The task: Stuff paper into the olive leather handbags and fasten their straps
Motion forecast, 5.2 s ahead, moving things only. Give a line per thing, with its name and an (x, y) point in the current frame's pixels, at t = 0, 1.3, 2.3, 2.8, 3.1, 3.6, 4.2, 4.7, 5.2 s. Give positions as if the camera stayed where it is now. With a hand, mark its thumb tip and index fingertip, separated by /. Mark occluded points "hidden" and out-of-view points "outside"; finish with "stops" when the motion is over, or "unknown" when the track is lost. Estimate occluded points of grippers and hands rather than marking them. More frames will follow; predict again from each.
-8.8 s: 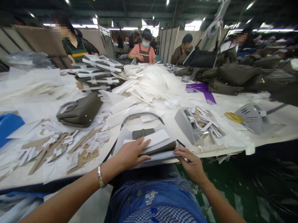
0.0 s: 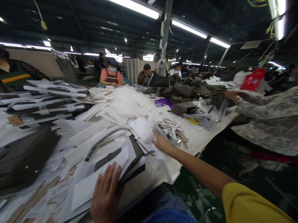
olive leather handbag with tissue-covered flap: (108, 170) (105, 165) (95, 160) (96, 174) (100, 173) (102, 185) stops
flat white foam pad: (100, 178) (92, 174) (72, 185) (89, 175) (97, 174) (101, 186) (105, 191) stops
long folded white foam stick: (137, 165) (122, 163) (104, 158) (119, 163) (128, 169) hidden hidden hidden hidden
bundle of thin white wrapping strips: (153, 141) (152, 135) (146, 142) stops
single translucent white wrapping strip: hidden (154, 161) (122, 169) (118, 199) (125, 198) (136, 196) stops
left hand: (120, 181)/(119, 168) (111, 176)/(107, 162) (100, 172)/(85, 159) (108, 177)/(105, 163) (113, 182)/(114, 168) (118, 189)/(123, 172) (124, 193)/(127, 177) stops
right hand: (153, 142)/(154, 131) (146, 143)/(145, 142) (129, 159)/(127, 152) (119, 184)/(114, 168) unknown

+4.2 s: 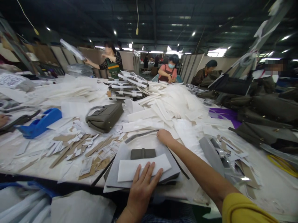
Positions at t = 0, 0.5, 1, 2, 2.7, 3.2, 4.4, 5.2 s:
single translucent white wrapping strip: (161, 193) (161, 195) (164, 195) (170, 183) (168, 180) (169, 181) (170, 185) (169, 184)
left hand: (157, 182)/(163, 170) (156, 181)/(162, 170) (155, 180)/(161, 168) (151, 173)/(161, 164) (152, 174)/(161, 164) (165, 174)/(163, 162) (163, 173)/(166, 163) (163, 174)/(166, 162)
right hand: (157, 136)/(158, 137) (157, 140)/(158, 140) (157, 139)/(155, 135) (179, 185)/(165, 180) (166, 174)/(160, 161) (166, 176)/(161, 162) (167, 159)/(161, 156) (170, 189)/(165, 187)

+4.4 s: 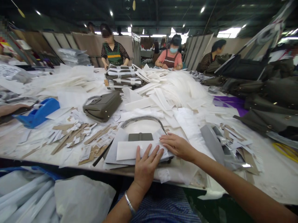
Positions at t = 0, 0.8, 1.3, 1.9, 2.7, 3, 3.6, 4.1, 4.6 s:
single translucent white wrapping strip: (167, 170) (167, 170) (169, 181) (171, 184) (163, 151) stops
right hand: (165, 146)/(159, 143) (167, 175)/(162, 172) (176, 191)/(167, 190) (180, 194)/(169, 193) (158, 146)/(160, 145) (158, 146)/(160, 145) (232, 146)/(232, 146) (246, 143)/(237, 146) (278, 193)/(263, 189)

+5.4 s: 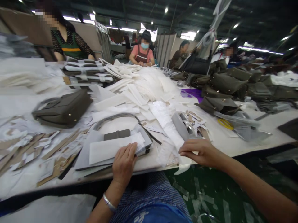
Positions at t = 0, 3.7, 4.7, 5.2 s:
olive leather handbag with tissue-covered flap: (115, 147) (83, 150) stops
flat white foam pad: (116, 149) (86, 148) stops

